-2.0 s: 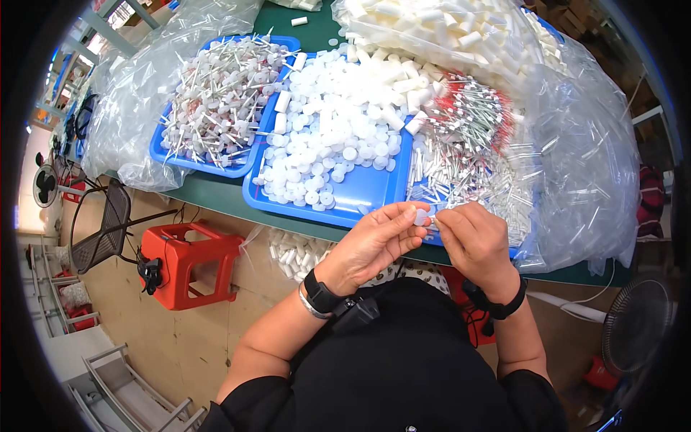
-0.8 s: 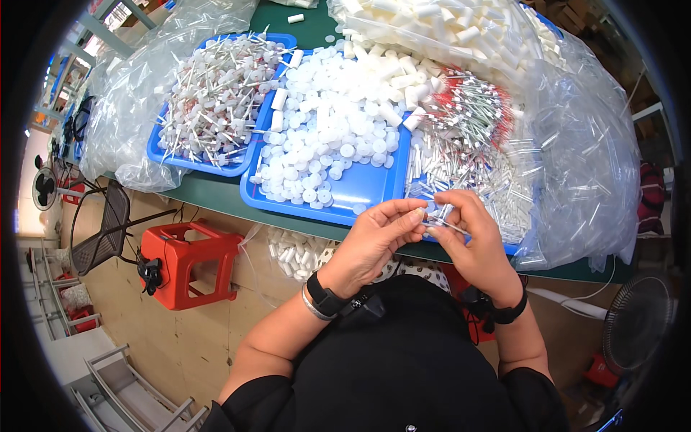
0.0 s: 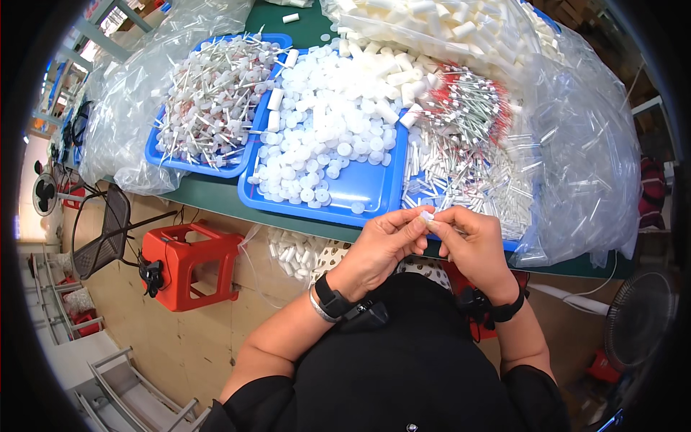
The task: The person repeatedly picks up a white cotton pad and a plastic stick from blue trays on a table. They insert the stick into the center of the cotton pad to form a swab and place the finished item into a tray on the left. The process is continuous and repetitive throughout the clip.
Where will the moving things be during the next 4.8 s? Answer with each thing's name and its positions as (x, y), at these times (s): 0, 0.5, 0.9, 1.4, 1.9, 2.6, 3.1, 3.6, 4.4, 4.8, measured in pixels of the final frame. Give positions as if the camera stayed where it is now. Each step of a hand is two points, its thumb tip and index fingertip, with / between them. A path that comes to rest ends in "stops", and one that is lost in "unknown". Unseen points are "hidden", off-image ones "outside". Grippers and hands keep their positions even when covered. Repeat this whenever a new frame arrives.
white round disc: (425, 217) (399, 194) (407, 198) (416, 202) (408, 194) hidden hidden hidden hidden hidden
thin white stick with red wire: (434, 220) (407, 200) (415, 201) (424, 205) (411, 198) hidden hidden hidden hidden hidden
white round disc: hidden hidden hidden hidden hidden hidden hidden (384, 184) (431, 210) (432, 211)
thin white stick with red wire: hidden hidden hidden hidden hidden hidden hidden (511, 172) (475, 198) (456, 217)
left hand: (420, 220)/(432, 212) (389, 192)/(404, 189) (400, 196)/(413, 191) (409, 201)/(420, 192) (391, 189)/(398, 176) (341, 190)/(348, 170) (334, 179)/(346, 165) (383, 187)/(388, 179) (421, 206)/(433, 201) (421, 205)/(434, 200)
right hand: (434, 225)/(432, 225) (481, 214)/(481, 208) (470, 218)/(474, 215) (458, 222)/(458, 217) (450, 215)/(442, 207) (509, 190)/(507, 182) (484, 182)/(489, 175) (495, 183)/(497, 181) (468, 207)/(468, 199) (457, 220)/(459, 213)

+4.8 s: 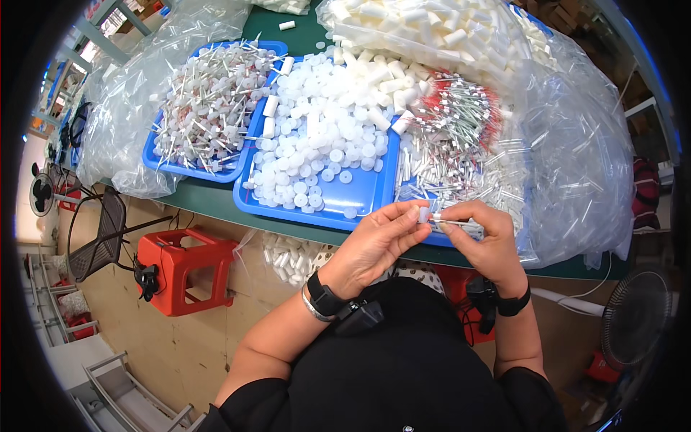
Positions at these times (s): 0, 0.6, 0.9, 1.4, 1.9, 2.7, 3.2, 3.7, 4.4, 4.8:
white round disc: (423, 215) (425, 211) (399, 196) (405, 202) (406, 202) (419, 211) (381, 171) hidden hidden hidden
thin white stick with red wire: (447, 220) (432, 215) (408, 198) (413, 204) (413, 205) (426, 214) (388, 174) hidden hidden hidden
white round disc: (351, 212) (351, 212) (351, 212) (351, 212) (351, 212) (351, 212) (351, 212) (351, 212) (380, 202) (400, 196)
left hand: (413, 210)/(425, 205) (416, 212)/(428, 209) (391, 193)/(406, 193) (396, 199)/(408, 198) (398, 200)/(408, 198) (412, 211)/(420, 203) (359, 177)/(368, 162) (332, 184)/(330, 162) (364, 216)/(367, 209) (394, 197)/(404, 189)
right hand: (448, 224)/(450, 217) (440, 226)/(439, 217) (473, 216)/(472, 211) (477, 220)/(478, 224) (475, 219)/(476, 220) (453, 226)/(456, 221) (453, 217)/(444, 210) (475, 196)/(475, 183) (467, 199)/(469, 192) (477, 192)/(479, 185)

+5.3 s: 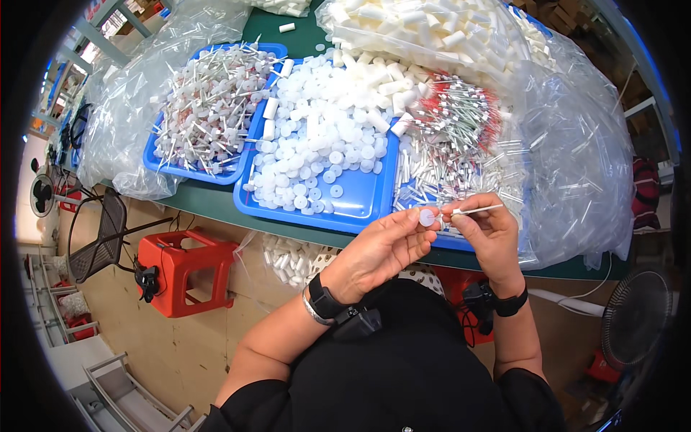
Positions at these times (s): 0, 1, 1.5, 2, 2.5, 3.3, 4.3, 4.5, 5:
white round disc: (426, 217) (426, 220) (423, 217) (425, 219) (402, 200) (403, 202) hidden hidden hidden
thin white stick with red wire: (471, 211) (452, 224) (435, 219) (432, 221) (408, 204) (411, 205) hidden hidden hidden
left hand: (413, 210)/(434, 212) (417, 218)/(429, 209) (416, 215)/(427, 208) (417, 218)/(430, 213) (393, 199)/(406, 194) (396, 200)/(408, 194) (209, 102)/(222, 94) (331, 187)/(329, 168) (343, 202)/(350, 180)
right hand: (457, 218)/(461, 207) (443, 228)/(444, 221) (442, 226)/(444, 220) (432, 231)/(435, 223) (467, 225)/(467, 223) (455, 225)/(456, 220) (482, 197)/(478, 188) (478, 199)/(477, 190) (474, 195)/(472, 192)

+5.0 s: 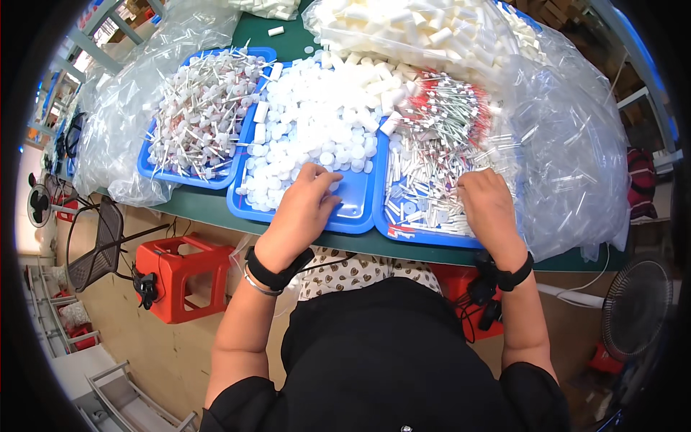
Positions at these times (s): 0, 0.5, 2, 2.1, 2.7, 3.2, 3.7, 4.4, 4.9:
white round disc: hidden (357, 184) (409, 217) (410, 217) (385, 199) (387, 200) (401, 203) (422, 225) (213, 109)
thin white stick with red wire: hidden (437, 201) (418, 219) (418, 219) (392, 202) (394, 205) (409, 207) (425, 227) (219, 108)
left hand: (335, 202)/(341, 180) (356, 185)/(357, 171) (400, 215)/(414, 208) (401, 216)/(415, 210) (376, 199)/(389, 192) (377, 199)/(391, 193) (392, 201)/(403, 193) (416, 226)/(425, 212) (206, 120)/(225, 109)
right hand: (466, 191)/(464, 188) (438, 213)/(439, 195) (424, 229)/(428, 224) (424, 230)/(428, 225) (457, 207)/(454, 199) (465, 224)/(465, 221) (443, 228)/(451, 221) (430, 233)/(430, 220) (450, 201)/(450, 193)

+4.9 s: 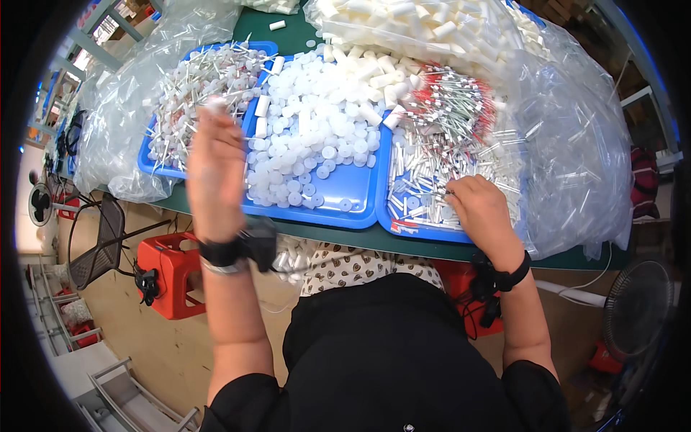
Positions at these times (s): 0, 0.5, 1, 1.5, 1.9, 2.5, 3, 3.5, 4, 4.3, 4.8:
white round disc: (347, 205) (375, 207) (406, 210) (404, 208) (404, 208) (403, 207) (418, 214) (384, 189) (392, 195) (405, 200) (403, 199)
thin white stick with red wire: hidden hidden (430, 217) (423, 223) (423, 224) (424, 222) (426, 216) (392, 192) (403, 199) (413, 203) (411, 202)
left hand: (207, 114)/(227, 102) (349, 208)/(348, 196) (395, 202)/(410, 199) (393, 199)/(411, 195) (392, 199)/(410, 196) (395, 201)/(410, 195) (409, 215)/(422, 208) (377, 189)/(389, 185) (381, 192)/(395, 187) (394, 197)/(406, 190) (391, 196)/(403, 191)
right hand: (454, 197)/(455, 188) (458, 199)/(462, 195) (439, 223)/(442, 219) (439, 223)/(443, 229) (440, 225)/(441, 238) (439, 223)/(447, 227) (432, 223)/(437, 222) (461, 208)/(460, 203) (469, 215)/(471, 217) (454, 221)/(456, 217) (453, 221)/(455, 217)

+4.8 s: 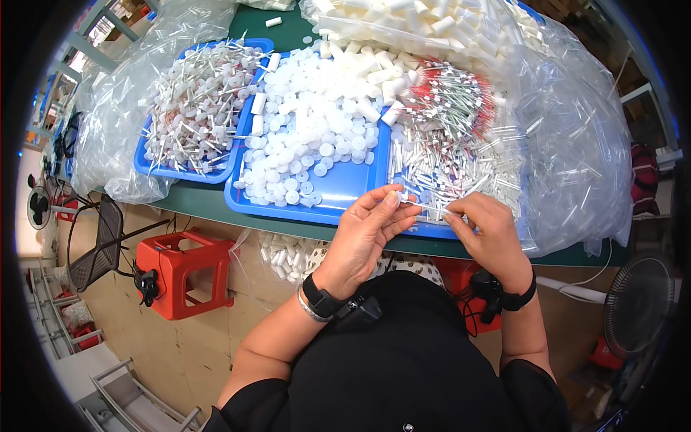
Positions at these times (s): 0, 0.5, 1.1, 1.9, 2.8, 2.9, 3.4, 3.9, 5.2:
thin white stick with red wire: hidden hidden hidden hidden (458, 202) (456, 206) (445, 216) (425, 218) (424, 214)
left hand: (390, 194)/(401, 188) (390, 195)/(403, 189) (289, 138)/(304, 132) (322, 185)/(326, 172) (400, 210)/(418, 207) (404, 213)/(419, 208) (401, 209)/(413, 201) (402, 209)/(410, 199) (406, 210)/(422, 206)
right hand: (453, 219)/(455, 214) (446, 217)/(450, 212) (450, 193)/(444, 191) (452, 197)/(454, 190) (440, 214)/(439, 200) (437, 214)/(434, 203) (431, 222)/(428, 213) (434, 225)/(430, 218) (430, 222)/(425, 226)

